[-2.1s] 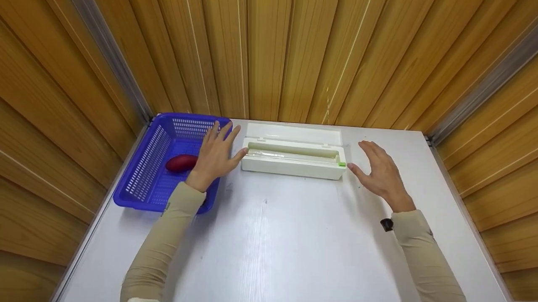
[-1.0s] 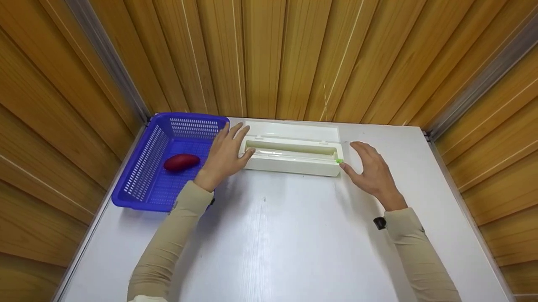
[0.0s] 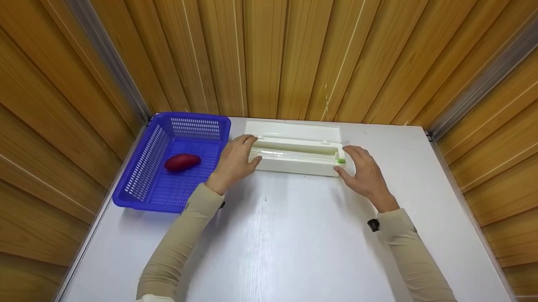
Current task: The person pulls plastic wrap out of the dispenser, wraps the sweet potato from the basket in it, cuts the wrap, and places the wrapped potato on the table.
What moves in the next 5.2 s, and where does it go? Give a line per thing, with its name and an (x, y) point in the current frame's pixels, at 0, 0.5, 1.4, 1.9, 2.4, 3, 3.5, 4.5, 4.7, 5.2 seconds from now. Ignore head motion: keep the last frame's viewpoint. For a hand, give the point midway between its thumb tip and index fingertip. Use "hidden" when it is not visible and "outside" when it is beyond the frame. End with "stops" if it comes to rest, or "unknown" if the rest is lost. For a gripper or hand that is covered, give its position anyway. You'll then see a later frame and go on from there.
left hand: (263, 149) (261, 154) (259, 156) (254, 156) (253, 157) (253, 156) (252, 155) (254, 151) stops
right hand: (344, 161) (339, 162) (336, 165) (335, 166) (335, 167) (335, 165) (337, 164) (341, 160) stops

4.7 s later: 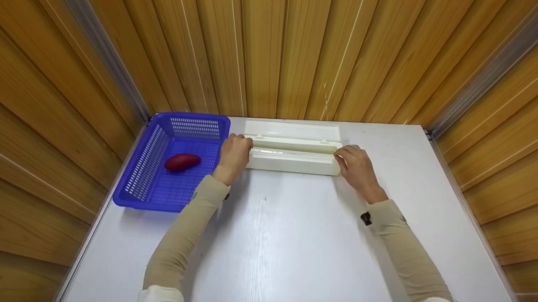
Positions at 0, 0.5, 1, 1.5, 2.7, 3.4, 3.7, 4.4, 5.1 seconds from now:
left hand: (253, 150) (253, 150) (251, 150) (251, 150) (253, 143) (252, 141) (252, 140) (251, 138) (250, 135)
right hand: (340, 159) (341, 158) (341, 157) (342, 157) (344, 152) (346, 150) (346, 149) (347, 146) (349, 143)

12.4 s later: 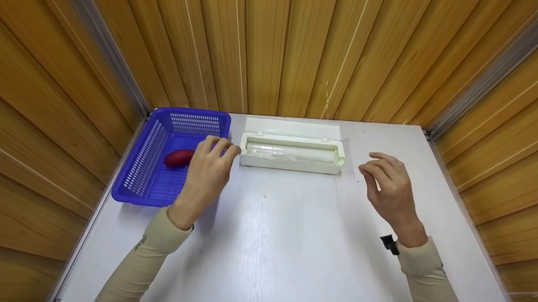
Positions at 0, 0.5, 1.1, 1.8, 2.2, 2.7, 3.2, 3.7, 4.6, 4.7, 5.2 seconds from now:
clear plastic wrap sheet: (297, 156) (295, 166) (293, 174) (293, 179) (292, 183) (291, 186) stops
left hand: (240, 156) (237, 175) (235, 189) (236, 197) (236, 205) (236, 213) (237, 217) (238, 219) (238, 215) (239, 214) (242, 212)
right hand: (366, 172) (361, 194) (357, 211) (356, 217) (352, 222) (346, 229) (342, 232) (340, 233) (337, 229) (336, 227) (340, 223)

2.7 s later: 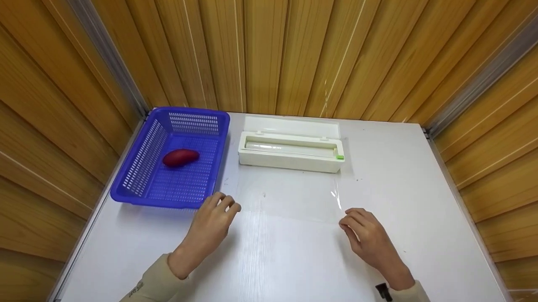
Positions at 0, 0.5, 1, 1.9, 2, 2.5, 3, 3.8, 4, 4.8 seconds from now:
left hand: (235, 212) (236, 217) (237, 219) (238, 214) (238, 213) (242, 211) (241, 212) (242, 215) (244, 216) (248, 204)
right hand: (345, 228) (341, 231) (339, 232) (336, 227) (336, 226) (339, 221) (336, 224) stops

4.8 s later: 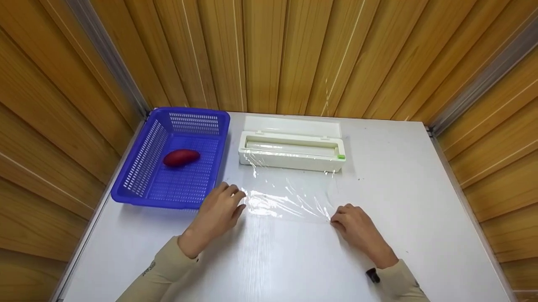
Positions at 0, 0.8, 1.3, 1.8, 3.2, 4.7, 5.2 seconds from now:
left hand: (248, 204) (221, 162) (207, 147) (201, 141) (200, 141) (196, 146) (194, 150)

